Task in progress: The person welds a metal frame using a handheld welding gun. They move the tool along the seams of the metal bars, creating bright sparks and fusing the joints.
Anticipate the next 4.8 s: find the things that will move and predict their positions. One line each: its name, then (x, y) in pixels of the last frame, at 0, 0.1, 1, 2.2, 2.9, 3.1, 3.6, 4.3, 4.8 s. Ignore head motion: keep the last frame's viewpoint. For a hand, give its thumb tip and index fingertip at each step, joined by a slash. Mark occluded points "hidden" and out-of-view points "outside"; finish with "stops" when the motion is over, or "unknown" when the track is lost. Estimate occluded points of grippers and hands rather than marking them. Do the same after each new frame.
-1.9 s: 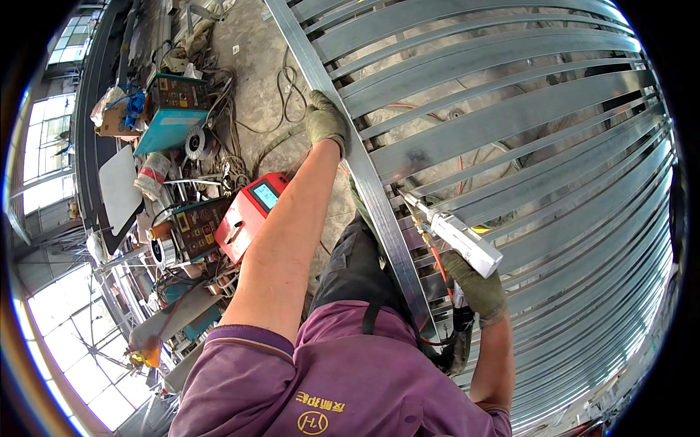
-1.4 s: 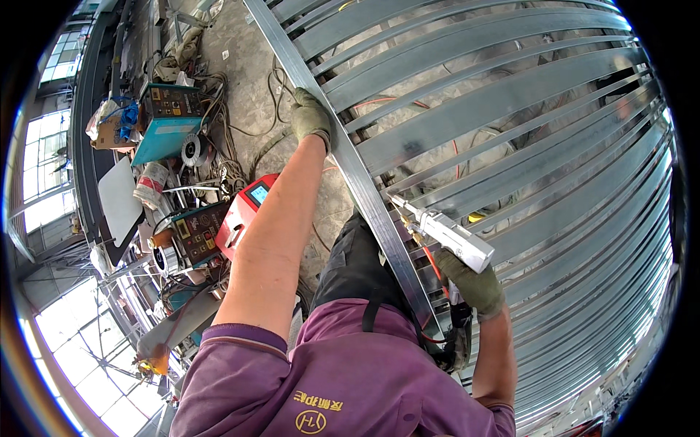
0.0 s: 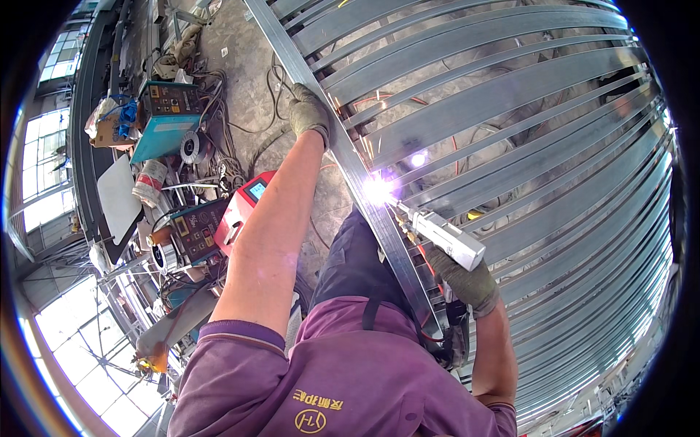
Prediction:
silver handheld welding gun: (445, 238) (445, 239) (450, 249) (380, 315) (408, 351) (414, 352) (540, 387) (481, 278) (475, 278)
green and orange welding hose bundle: (445, 354) (445, 354) (446, 363) hidden hidden hidden (436, 399) (440, 374) (441, 375)
left hand: (295, 86)/(306, 100) (294, 86)/(304, 101) (297, 87)/(302, 98) (308, 73)/(323, 81) (345, 85)/(362, 97) (329, 99)/(350, 109) (356, 156)/(367, 161) (358, 166)/(363, 176) (366, 168)/(366, 180)
right hand: (430, 259)/(430, 241) (429, 262)/(429, 244) (435, 264)/(432, 253) (368, 333)/(393, 321) (386, 364)/(410, 353) (394, 368)/(415, 352) (519, 396)/(513, 391) (468, 296)/(463, 284) (460, 296)/(456, 283)

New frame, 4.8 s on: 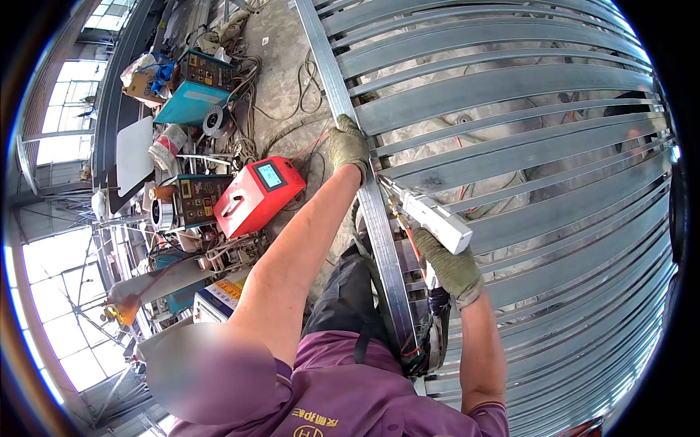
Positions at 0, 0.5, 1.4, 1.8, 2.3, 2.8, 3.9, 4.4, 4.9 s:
silver handheld welding gun: (435, 222) (433, 223) (434, 225) (434, 227) (436, 229) (438, 231) stops
right hand: (417, 237)/(416, 229) (412, 242)/(414, 227) (414, 244)/(416, 231) (415, 246)/(417, 232) (416, 247)/(417, 235) (416, 248)/(419, 235) (418, 252)/(421, 235) stops

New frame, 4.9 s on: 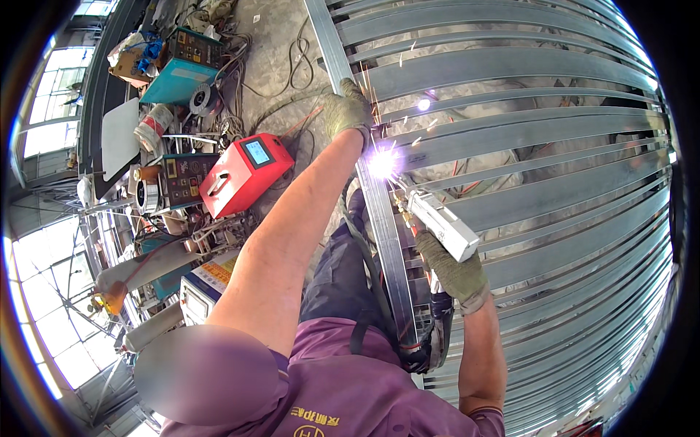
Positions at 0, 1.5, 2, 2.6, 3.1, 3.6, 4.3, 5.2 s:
silver handheld welding gun: (441, 224) (442, 227) (443, 232) (439, 230) (437, 232) (438, 232) (440, 234) (445, 237)
green and orange welding hose bundle: (394, 333) (401, 327) (405, 333) (418, 353) (428, 350) stops
right hand: (419, 241)/(420, 224) (423, 243)/(424, 227) (424, 248)/(426, 232) (419, 248)/(421, 233) (419, 248)/(419, 235) (420, 252)/(422, 234) (422, 255)/(423, 235) (428, 255)/(426, 242)

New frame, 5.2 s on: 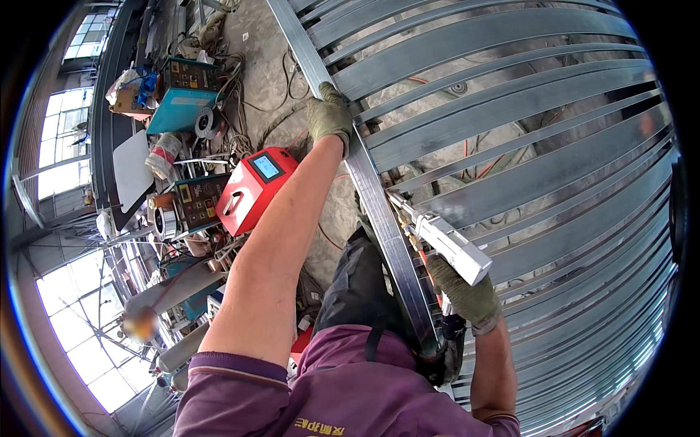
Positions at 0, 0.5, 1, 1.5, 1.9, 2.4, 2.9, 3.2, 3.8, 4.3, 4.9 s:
silver handheld welding gun: (451, 247) (449, 247) (450, 248) (451, 250) (451, 251) (452, 254) (461, 255) (474, 269) (496, 303) (461, 256) (454, 254)
green and orange welding hose bundle: (432, 369) (434, 368) (435, 367) (435, 367) (435, 366) (434, 367) (416, 359) (394, 331) (398, 365) (409, 358) (413, 358)
left hand: (324, 83)/(325, 103) (325, 82)/(327, 102) (326, 82)/(331, 102) (327, 81)/(333, 102) (325, 82)/(328, 102) (328, 79)/(331, 101) (321, 82)/(316, 100) (326, 80)/(326, 98) (332, 136)/(343, 140) (330, 139)/(339, 148) (332, 139)/(339, 149)
right hand: (431, 269)/(430, 253) (430, 272)/(430, 251) (430, 274)/(432, 251) (432, 274)/(432, 251) (432, 275)/(432, 253) (431, 275)/(433, 255) (441, 273)/(443, 261) (450, 286)/(453, 278) (476, 323)/(474, 318) (445, 278)/(441, 263) (435, 280)/(433, 263)

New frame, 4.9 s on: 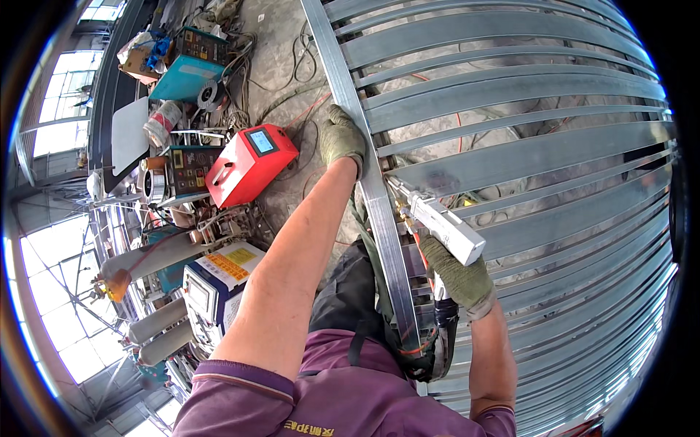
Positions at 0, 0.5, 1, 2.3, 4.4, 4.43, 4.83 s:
silver handheld welding gun: (445, 226) (444, 229) (444, 231) (445, 240) (446, 252) stops
right hand: (424, 250)/(423, 235) (421, 250)/(422, 234) (421, 253)/(423, 237) (422, 263)/(423, 246) (425, 273)/(427, 252) stops

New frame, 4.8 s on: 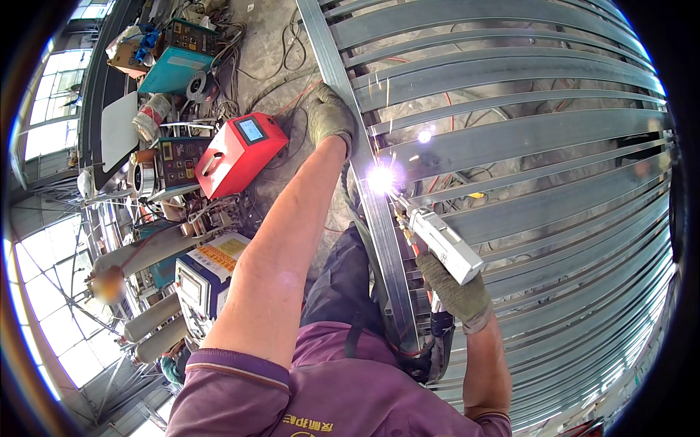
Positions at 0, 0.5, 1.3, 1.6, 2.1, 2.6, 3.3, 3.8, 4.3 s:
silver handheld welding gun: (444, 244) (445, 248) (448, 262) (472, 277) (455, 331) (489, 403) (506, 425) (546, 415) (563, 374)
green and orange welding hose bundle: (393, 339) (393, 342) (393, 342) (389, 350) (379, 336) (347, 345) (338, 363) (377, 389) (383, 383)
left hand: (320, 85)/(326, 104) (319, 85)/(326, 104) (319, 84)/(327, 100) (320, 84)/(325, 100) (334, 89)/(335, 96) (352, 307)/(373, 279) (322, 315)/(325, 306) (357, 362)/(358, 354) (374, 349)/(387, 333)
right hand: (422, 265)/(423, 246) (422, 268)/(423, 249) (425, 280)/(427, 263) (444, 295)/(449, 278) (426, 336)/(429, 331) (472, 402)/(462, 382) (502, 425)/(492, 407) (541, 411)/(547, 400) (547, 376)/(539, 372)

